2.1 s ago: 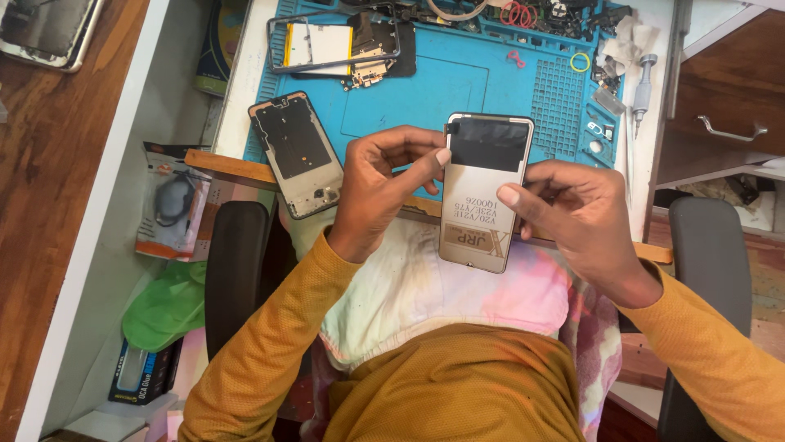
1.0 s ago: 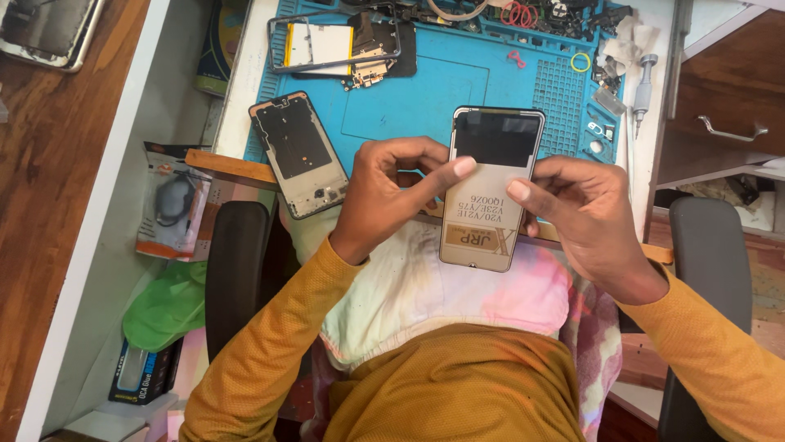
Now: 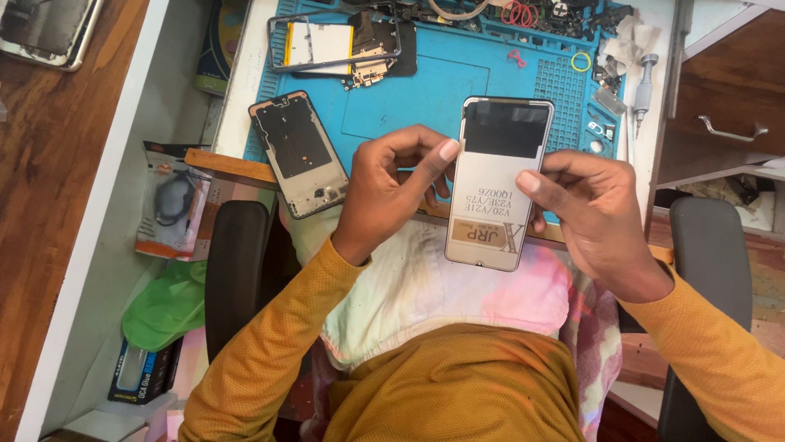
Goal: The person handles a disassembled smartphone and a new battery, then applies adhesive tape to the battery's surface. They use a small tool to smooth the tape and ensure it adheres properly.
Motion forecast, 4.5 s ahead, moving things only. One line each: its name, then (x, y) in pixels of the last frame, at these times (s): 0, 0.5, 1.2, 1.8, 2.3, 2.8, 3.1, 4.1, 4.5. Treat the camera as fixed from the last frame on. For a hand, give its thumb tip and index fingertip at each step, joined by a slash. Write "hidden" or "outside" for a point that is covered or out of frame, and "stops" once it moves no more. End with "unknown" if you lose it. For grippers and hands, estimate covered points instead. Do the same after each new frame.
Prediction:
phone display panel with silver printed back: (498, 183) (553, 114) (513, 117) (494, 117) (488, 120) stops
thin roll of white adhesive tape: (457, 5) (457, 5) (457, 5) (457, 5) (457, 5) (457, 5) (457, 5) outside (652, 37)
left hand: (451, 147)/(457, 159) (453, 148)/(458, 154) (433, 143)/(427, 111) (433, 141)/(415, 103) (430, 142)/(410, 111) (428, 146)/(406, 122) (431, 157)/(417, 122) (456, 177)/(445, 183) (460, 177)/(443, 186)
right hand: (529, 181)/(522, 180) (583, 136)/(580, 111) (531, 141)/(534, 132) (525, 134)/(514, 139) (545, 134)/(541, 163) (542, 136)/(548, 159) (541, 133)/(552, 160) (496, 10)/outside (606, 70)/(619, 60)

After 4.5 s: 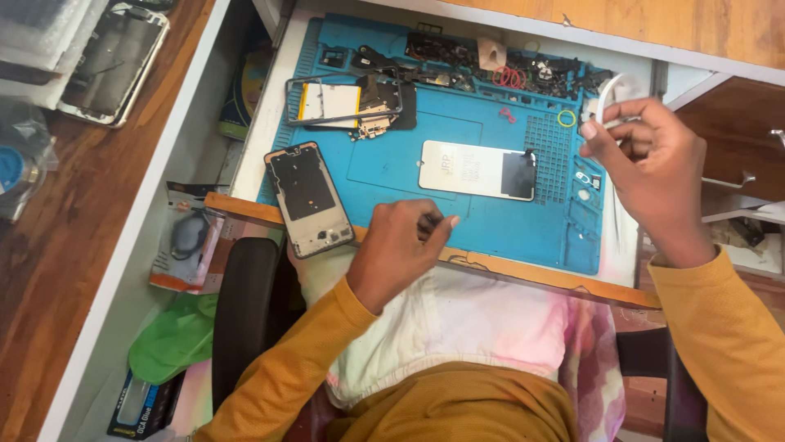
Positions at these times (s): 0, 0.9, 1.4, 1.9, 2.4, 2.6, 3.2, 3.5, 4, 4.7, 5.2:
thin roll of white adhesive tape: (612, 108) (651, 129) (560, 161) (488, 184) (486, 185) (482, 187) (504, 166) (503, 166) (506, 176) (505, 188) (495, 178)
left hand: (455, 220)/(440, 228) (455, 200)/(450, 148) (490, 178)/(496, 132) (481, 178)/(486, 153) (462, 182)/(466, 169) (457, 180)/(459, 174) (482, 206)/(481, 158) (477, 197)/(477, 166) (478, 191)/(474, 180) (469, 186)/(463, 182) (463, 173)/(461, 175)
right hand: (587, 125)/(599, 117) (645, 125)/(633, 115) (549, 203)/(532, 187) (488, 236)/(484, 213) (471, 233)/(472, 202) (468, 234)/(469, 203) (490, 232)/(494, 200) (484, 235)/(494, 210) (481, 232)/(488, 206) (492, 213)/(498, 184) (500, 196)/(499, 175)

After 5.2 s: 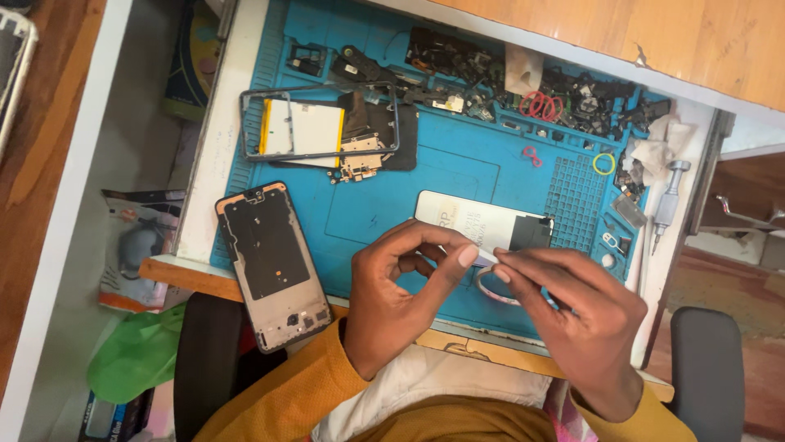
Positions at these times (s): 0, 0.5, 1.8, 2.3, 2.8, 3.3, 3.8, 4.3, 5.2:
thin roll of white adhesive tape: (507, 277) (495, 248) (491, 242) (490, 242) (491, 243) (491, 242) (491, 243) (494, 248) (507, 247)
left hand: (467, 253)/(465, 250) (433, 228)/(412, 181) (440, 243)/(428, 207) (441, 242)/(426, 204) (440, 243)/(423, 197) (437, 245)/(410, 177) (436, 243)/(419, 183) (447, 250)/(430, 193) (446, 250)/(428, 192)
right hand: (508, 269)/(510, 248) (473, 219)/(473, 202) (461, 209)/(461, 187) (461, 208)/(461, 188) (461, 208)/(459, 188) (462, 209)/(460, 188) (460, 211)/(460, 189) (460, 216)/(465, 183) (482, 238)/(465, 225)

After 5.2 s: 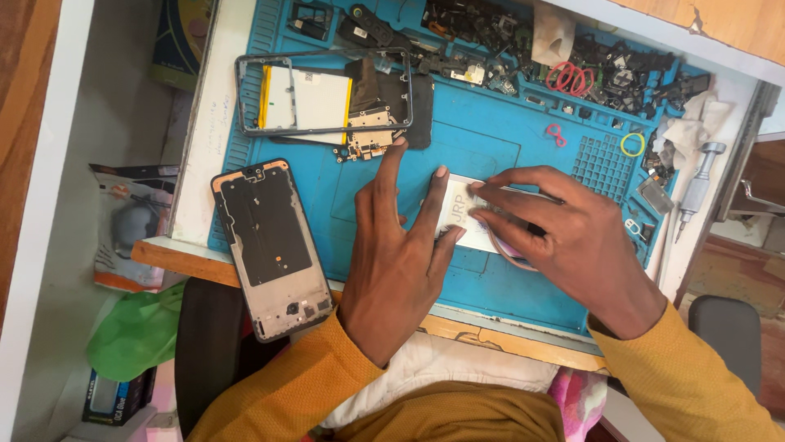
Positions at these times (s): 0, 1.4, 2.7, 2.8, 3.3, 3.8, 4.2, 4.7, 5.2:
thin roll of white adhesive tape: (522, 233) (527, 228) (541, 238) (543, 239) (548, 240) (550, 241) (549, 239) (556, 238) (565, 236)
left hand: (458, 234)/(441, 174) (459, 235)/(441, 171) (471, 266)/(442, 176) (470, 266)/(441, 176) (471, 263)/(443, 175) (469, 257)/(440, 174) (466, 252)/(434, 171) (425, 207)/(410, 216) (470, 241)/(455, 179)
right hand: (497, 222)/(480, 208) (496, 222)/(480, 194) (509, 215)/(498, 195) (513, 215)/(500, 195) (518, 219)/(499, 196) (510, 220)/(500, 195) (519, 220)/(484, 181) (525, 218)/(489, 189) (511, 225)/(510, 193)

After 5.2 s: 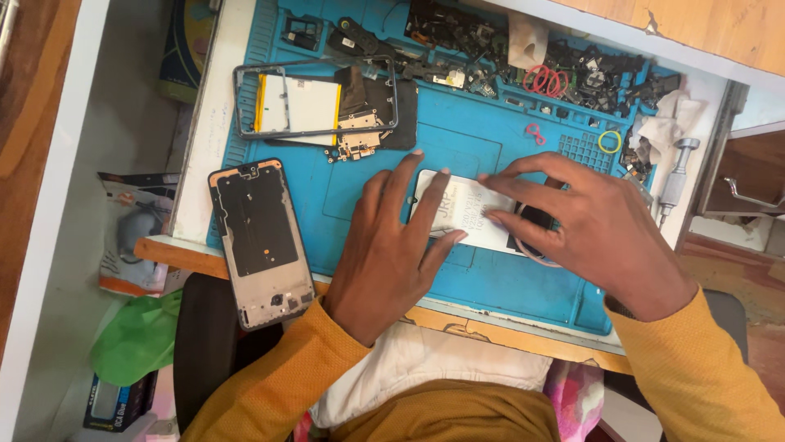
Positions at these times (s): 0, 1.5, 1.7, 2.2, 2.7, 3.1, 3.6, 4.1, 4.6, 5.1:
thin roll of white adhesive tape: (548, 230) (568, 224) (570, 224) (570, 221) (573, 225) (574, 226) (576, 226) (576, 224) (584, 236) (546, 302)
left hand: (457, 237)/(441, 176) (462, 247)/(465, 180) (470, 250)/(479, 186) (506, 200)/(483, 228) (508, 194)/(484, 220) (509, 194)/(488, 217) (505, 195)/(488, 214) (508, 193)/(489, 212) (512, 188)/(492, 211) (504, 277)/(493, 278)
right hand: (496, 220)/(495, 189) (522, 221)/(520, 208) (527, 214)/(521, 192) (537, 195)/(541, 186) (537, 201)/(541, 192) (535, 203)/(538, 192) (535, 214)/(534, 200) (537, 216)/(535, 203) (548, 240)/(552, 227) (515, 294)/(510, 277)

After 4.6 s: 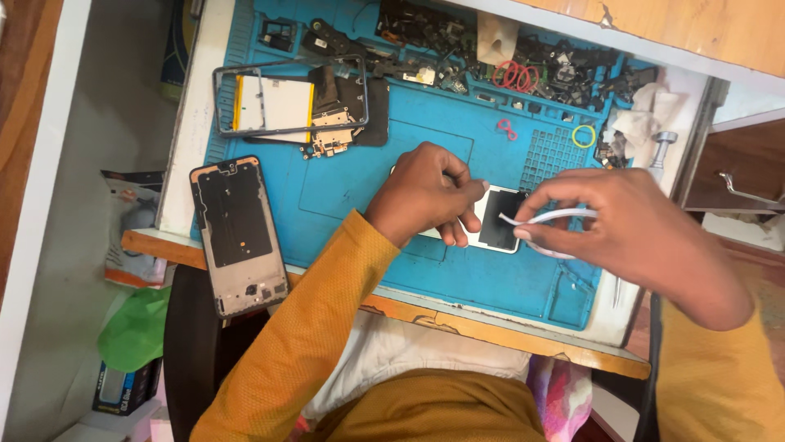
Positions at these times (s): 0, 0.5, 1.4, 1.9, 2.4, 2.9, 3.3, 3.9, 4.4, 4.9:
thin roll of white adhesive tape: (559, 233) (515, 298) (473, 272) (463, 256) (461, 239) stops
left hand: (487, 185)/(469, 208) (472, 273)/(464, 274) (407, 232)/(400, 230) (393, 216)/(392, 209) (390, 204)/(368, 190) (399, 213)/(373, 193) (397, 214)/(375, 195) (399, 219)/(382, 200) (400, 221)/(382, 195) (401, 222)/(384, 193)
right hand: (522, 237)/(529, 224) (487, 291)/(484, 273) (466, 255)/(462, 227) (448, 229)/(445, 210) (442, 203)/(441, 183) (438, 201)/(438, 183) (435, 202)/(438, 185) stops

